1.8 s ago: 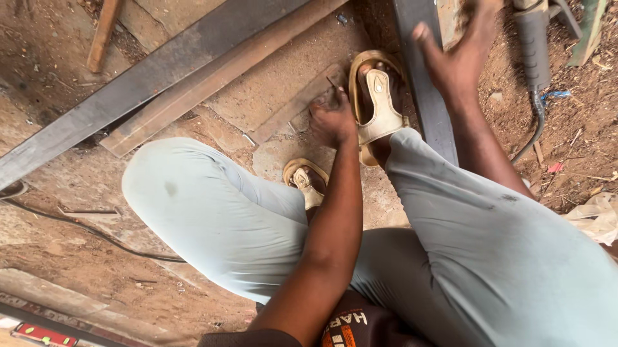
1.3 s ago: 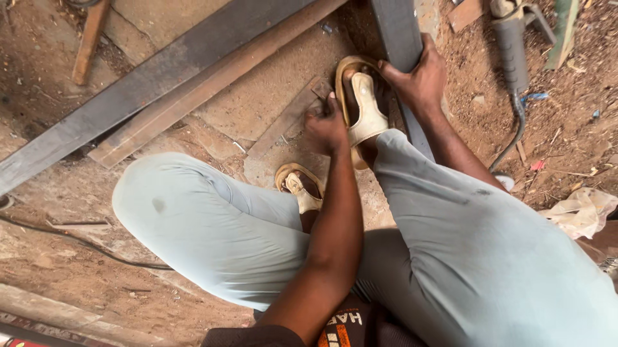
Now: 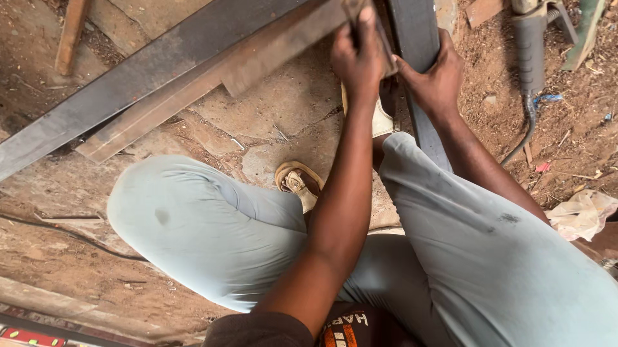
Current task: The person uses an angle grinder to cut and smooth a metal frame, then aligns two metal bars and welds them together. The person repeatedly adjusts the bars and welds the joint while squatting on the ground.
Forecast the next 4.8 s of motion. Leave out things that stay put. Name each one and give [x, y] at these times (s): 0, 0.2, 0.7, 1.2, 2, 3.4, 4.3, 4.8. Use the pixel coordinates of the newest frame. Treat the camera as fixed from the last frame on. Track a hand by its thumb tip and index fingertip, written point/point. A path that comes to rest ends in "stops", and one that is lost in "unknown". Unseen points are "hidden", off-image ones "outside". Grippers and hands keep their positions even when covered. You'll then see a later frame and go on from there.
metal try square: [309, 31] [306, 18] [306, 22] [316, 20] [292, 61] [286, 60] stops
long steel tube: [145, 69] [145, 69] [145, 69] [145, 69] [145, 69] [184, 37] [186, 33] [185, 29]
dark steel tube: [425, 101] [425, 99] [421, 86] [418, 79] [431, 56] [426, 14] stops
left hand: [367, 19]/[373, 35] [377, 6]/[381, 14] outside/[381, 28] [395, 0]/[394, 21] [342, 55]/[335, 49] [293, 11]/outside [294, 4]/outside [295, 4]/outside
right hand: [394, 60]/[426, 33] [391, 60]/[424, 29] [384, 72]/[439, 11] [390, 48]/outside [390, 43]/outside [409, 19]/outside [407, 17]/outside [407, 18]/outside

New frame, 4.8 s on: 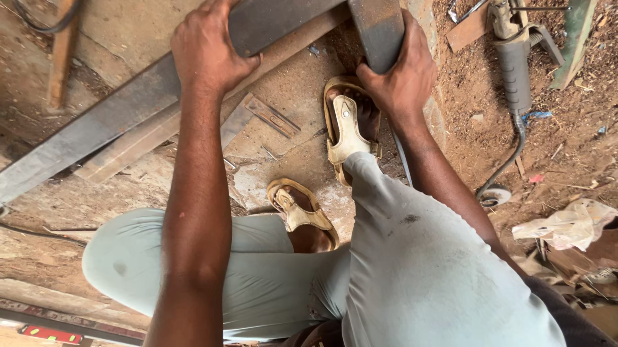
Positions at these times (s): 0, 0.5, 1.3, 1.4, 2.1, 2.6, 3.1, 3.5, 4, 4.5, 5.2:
dark steel tube: [384, 58] [387, 54] [390, 55] [392, 55] [404, 141] [409, 143] [410, 143] [387, 53] [385, 52] [387, 49] [406, 140]
left hand: [258, 57]/[236, 3] [253, 56]/[232, 8] [254, 58]/[228, 15] [256, 58]/[228, 16] [258, 58]/[231, 15] [255, 56]/[231, 9] [260, 54]/[234, 8] [263, 58]/[231, 12] [259, 62]/[242, 6] [258, 56]/[235, 9] [263, 59]/[240, 7]
right hand: [369, 64]/[408, 11] [372, 61]/[409, 7] [373, 61]/[415, 5] [374, 61]/[413, 7] [368, 55]/[381, 9] [370, 45]/[368, 5] [364, 47]/[376, 5] [371, 52]/[418, 4] [369, 52]/[407, 2] [372, 50]/outside [349, 52]/outside

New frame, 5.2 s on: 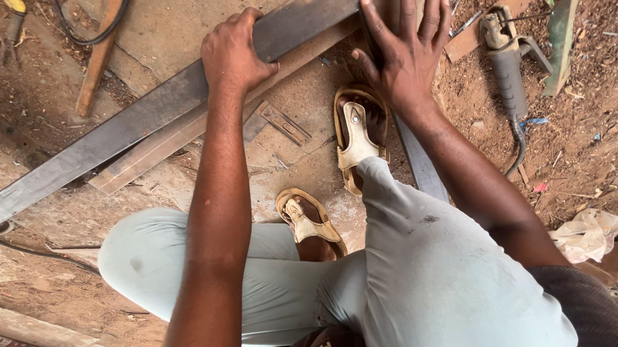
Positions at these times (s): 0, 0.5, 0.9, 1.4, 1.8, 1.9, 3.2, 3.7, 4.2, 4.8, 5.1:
metal try square: [266, 114] [266, 114] [261, 125] [295, 69] [294, 66] [296, 63] [311, 52] [291, 66] [253, 108] [261, 96] [261, 96]
welding electrode holder: [506, 67] [506, 67] [506, 67] [506, 67] [506, 67] [506, 67] [506, 67] [506, 67] [506, 67] [460, 66] [348, 80]
long steel tube: [169, 97] [159, 99] [159, 99] [159, 99] [159, 99] [159, 99] [159, 99] [159, 99] [159, 99] [158, 89] [157, 85]
dark steel tube: [410, 140] [395, 60] [401, 79] [398, 107] [393, 111] [394, 107] [370, 77] [397, 74] stops
left hand: [275, 67]/[257, 19] [297, 110]/[255, 126] [307, 116]/[296, 121] [361, 64]/[362, 64] [367, 49]/[374, 63] [370, 48]/[373, 53] [372, 38]/[377, 42] [349, 57]/[352, 60] [280, 105]/[282, 113] [250, 62]/[219, 13] [248, 58]/[222, 19]
right hand: [356, 59]/[371, 5] [369, 62]/[422, 7] [385, 80]/[415, 60] [388, 73]/[412, 53] [390, 76]/[412, 55] [390, 77]/[411, 56] [390, 82]/[416, 47] [417, 70]/[462, 52] [475, 48]/[541, 44] [437, 78]/[457, 59] [352, 106]/[369, 75]

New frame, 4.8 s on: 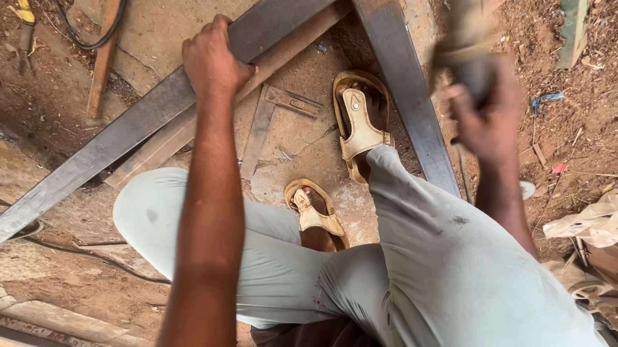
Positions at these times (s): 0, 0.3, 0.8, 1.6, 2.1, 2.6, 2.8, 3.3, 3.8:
welding electrode holder: [471, 66] [354, 83] [359, 80] [365, 76] [366, 75] [365, 76] [366, 75] [388, 61] [369, 70]
long steel tube: [166, 100] [165, 97] [165, 98] [165, 98] [164, 98] [165, 99] [165, 100] [165, 99] [153, 104]
left hand: [255, 69]/[222, 22] [253, 66]/[226, 29] [251, 64]/[226, 29] [248, 64]/[224, 29] [246, 63]/[225, 29] [247, 64]/[229, 34] [247, 63]/[228, 34] [250, 63]/[227, 29] [249, 64]/[225, 28]
right hand: [446, 84]/[468, 61] [358, 114]/[375, 82] [362, 105]/[377, 83] [365, 104]/[374, 92] [367, 104]/[369, 91] [365, 101]/[371, 90] [366, 102]/[370, 91] [378, 98]/[380, 84] [364, 103]/[379, 81]

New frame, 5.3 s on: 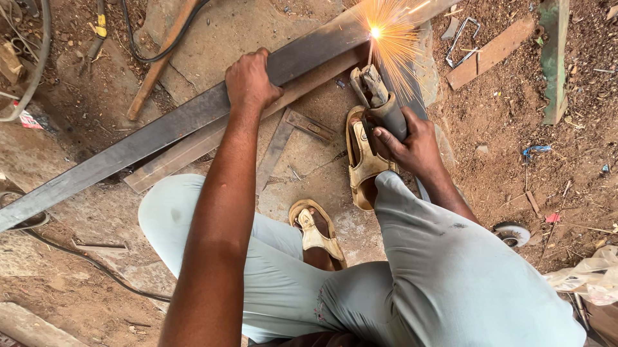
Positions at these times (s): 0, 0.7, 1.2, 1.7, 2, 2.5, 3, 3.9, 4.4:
welding electrode holder: [382, 106] [382, 106] [384, 107] [383, 106] [398, 112] [486, 78] [477, 84] [481, 82] [477, 79]
left hand: [274, 89]/[262, 61] [276, 89]/[266, 62] [275, 86]/[266, 64] [279, 86]/[267, 60] [279, 86]/[268, 60] [277, 85]/[268, 56] [296, 94]/[252, 56] [296, 101]/[254, 64] [279, 100]/[257, 74]
right hand: [375, 131]/[388, 116] [376, 130]/[386, 118] [377, 130]/[386, 115] [377, 129]/[389, 114] [389, 132]/[403, 108] [470, 105]/[495, 101] [467, 106]/[488, 100] [470, 103]/[491, 102] [466, 98]/[488, 95]

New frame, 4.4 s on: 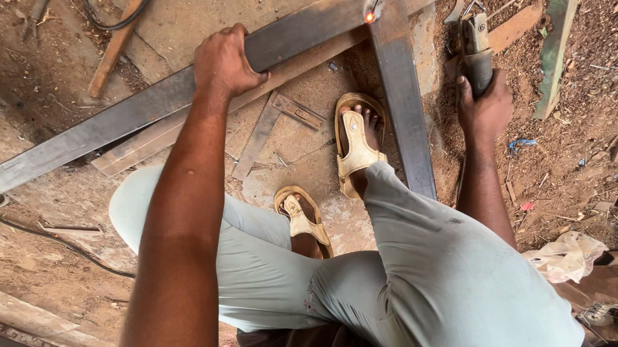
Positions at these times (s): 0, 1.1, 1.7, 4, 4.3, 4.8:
welding electrode holder: [476, 60] [432, 73] [432, 73] [432, 73] [441, 72] [447, 93]
long steel tube: [169, 94] [174, 86] stops
dark steel tube: [406, 111] [406, 107] [402, 108] [382, 115] stops
left hand: [265, 76]/[239, 46] [273, 71]/[245, 49] [274, 69]/[245, 46] [266, 74]/[238, 29] stops
right hand: [462, 80]/[485, 78] [394, 108]/[421, 75] [392, 108]/[423, 72] [449, 37]/[466, 30] [433, 96]/[453, 94] [450, 102]/[469, 98]

